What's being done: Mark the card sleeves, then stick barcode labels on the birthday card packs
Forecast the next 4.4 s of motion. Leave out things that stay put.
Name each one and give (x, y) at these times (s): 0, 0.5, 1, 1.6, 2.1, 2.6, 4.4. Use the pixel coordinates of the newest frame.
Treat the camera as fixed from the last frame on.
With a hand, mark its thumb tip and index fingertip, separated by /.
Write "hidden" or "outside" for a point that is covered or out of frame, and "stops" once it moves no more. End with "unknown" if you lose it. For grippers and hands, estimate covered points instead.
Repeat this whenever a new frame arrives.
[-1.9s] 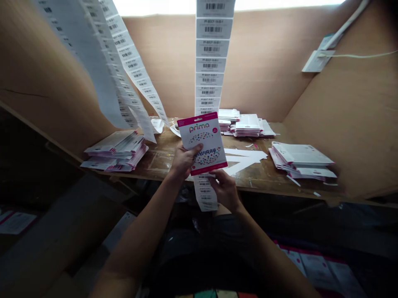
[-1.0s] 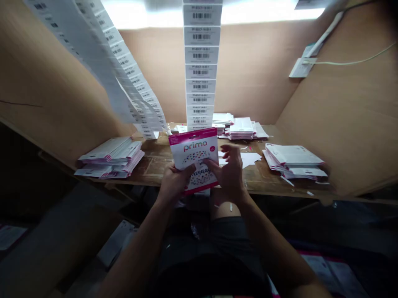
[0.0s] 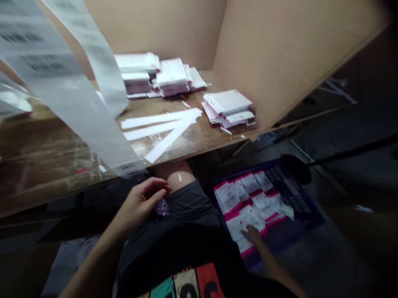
bundle of pink and white birthday card packs: (228, 102) (228, 97) (229, 85) (177, 127) (170, 145) (112, 203) (134, 208)
white paper band: (172, 137) (172, 137) (172, 137) (172, 137) (172, 137) (172, 137) (156, 184)
left hand: (169, 192)/(168, 187) (184, 185)/(185, 183) (165, 178)/(168, 174) (176, 133)/(173, 125) (172, 144)/(173, 139) (109, 196)/(113, 190) (142, 199)/(150, 185)
right hand: (240, 221)/(245, 225) (225, 117)/(225, 106) (226, 104)/(222, 94) (194, 122)/(192, 124) (179, 128)/(177, 137) (157, 230)/(150, 205) (150, 179)/(157, 172)

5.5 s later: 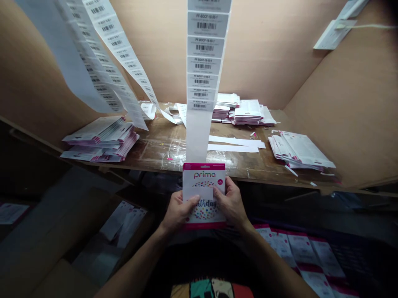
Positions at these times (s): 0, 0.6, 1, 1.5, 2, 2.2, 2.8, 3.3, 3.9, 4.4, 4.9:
bundle of pink and white birthday card packs: (204, 196) (202, 142) (203, 139) (203, 139) (200, 149) (200, 157) (309, 279) (297, 244) (292, 235) (283, 240) (283, 240)
long strip of barcode labels: (202, 87) (203, 73) (204, 70) (205, 73) (208, 73) (211, 48) stops
white paper band: (204, 193) (202, 139) (202, 134) (202, 134) (200, 147) (199, 154) (309, 273) hidden hidden hidden hidden
small barcode label: hidden (202, 178) (208, 180) (214, 184) (218, 162) (207, 156) (310, 277) hidden hidden hidden hidden
left hand: (200, 196)/(201, 192) (200, 144)/(198, 139) (201, 140)/(197, 133) (204, 141)/(198, 134) (202, 153)/(198, 151) (201, 160)/(199, 157) (224, 190)/(220, 187) (233, 193)/(227, 191) (241, 188)/(236, 188) (255, 193)/(252, 194) (237, 195)/(235, 195)
right hand: (215, 184)/(216, 180) (212, 177)/(222, 170) (216, 182)/(215, 182) (222, 184)/(218, 184) (230, 158)/(235, 161) (212, 150)/(228, 141) (311, 264)/(315, 267) (297, 250)/(298, 246) (303, 219)/(302, 219) (297, 157)/(297, 147) (296, 155)/(288, 152)

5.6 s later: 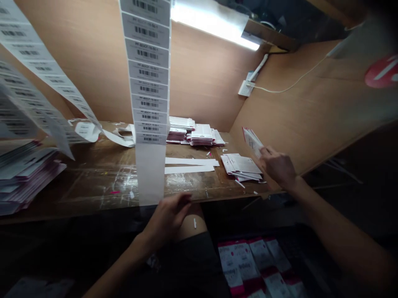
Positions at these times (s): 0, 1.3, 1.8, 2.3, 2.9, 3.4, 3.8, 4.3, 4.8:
bundle of pink and white birthday card packs: (254, 145) (194, 174) (189, 176) (123, 208) (147, 214) (165, 221) (154, 217) (153, 216) (151, 216)
white paper band: (190, 170) (190, 170) (197, 174) (205, 177) (225, 195) (197, 209) (191, 197) (179, 202) (178, 197)
white paper band: hidden hidden hidden hidden hidden (199, 204) (209, 171) (202, 163) (201, 175)
left hand: (192, 202)/(194, 194) (191, 186)/(191, 179) (185, 181)/(180, 174) (125, 206)/(136, 198) (143, 212)/(141, 203) (161, 215)/(158, 203) (154, 212)/(145, 204) (151, 214)/(142, 202) (152, 214)/(142, 203)
right hand: (261, 158)/(259, 153) (230, 169)/(223, 158) (213, 169)/(204, 170) (178, 184)/(179, 177) (222, 194)/(221, 198) (196, 211)/(208, 221) (199, 152)/(206, 154) (173, 201)/(183, 205) (197, 151)/(199, 158)

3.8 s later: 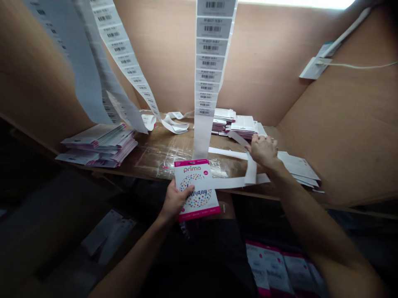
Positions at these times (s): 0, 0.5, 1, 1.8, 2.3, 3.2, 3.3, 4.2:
bundle of pink and white birthday card packs: (196, 190) (196, 189) (194, 188) (205, 196) (215, 199) (203, 199) (187, 184) (203, 141)
long strip of barcode labels: (206, 89) (206, 89) (206, 89) (206, 89) (206, 89) (206, 89) (206, 89) (214, 94)
white paper band: (227, 183) (213, 181) (213, 177) (204, 190) (211, 194) (204, 195) (188, 181) (205, 139)
white paper band: (250, 161) (244, 152) (241, 165) (252, 151) stops
right hand: (241, 142)/(247, 144) (212, 181)/(220, 187) (239, 141)/(239, 148) (212, 188)/(210, 187) (222, 195)/(219, 193) (213, 191)/(210, 188) (213, 179)/(212, 175) (210, 197)/(211, 193)

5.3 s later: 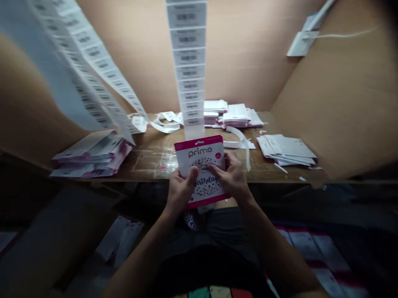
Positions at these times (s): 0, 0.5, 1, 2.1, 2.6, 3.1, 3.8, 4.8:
bundle of pink and white birthday card packs: (203, 172) (258, 210) (295, 235) (301, 229) hidden hidden hidden hidden
bundle of pink and white birthday card packs: (287, 147) (287, 147) (287, 147) (242, 138) (207, 147) (206, 155) (226, 169) (223, 193)
white paper band: (244, 142) (244, 142) (244, 142) hidden (237, 132) (248, 145) (247, 166) (216, 189)
left hand: (197, 167)/(197, 166) (244, 194)/(240, 190) (243, 191)/(241, 192) unknown

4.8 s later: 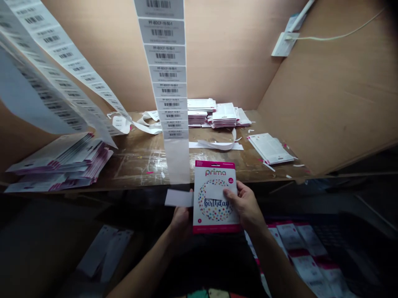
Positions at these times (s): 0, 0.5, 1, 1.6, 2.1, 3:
bundle of pink and white birthday card packs: (216, 197) (212, 200) (210, 201) (204, 205) (192, 206) (183, 151)
long strip of barcode labels: (170, 93) (170, 93) (170, 93) (170, 93) (170, 93) (180, 90)
white paper band: (208, 194) (206, 203) (207, 201) (202, 204) (192, 206) (182, 150)
right hand: (224, 189)/(223, 184) (219, 195)/(221, 188) (215, 196)/(218, 189) (209, 199)/(213, 191) (200, 201)/(202, 192) (199, 187)/(202, 182)

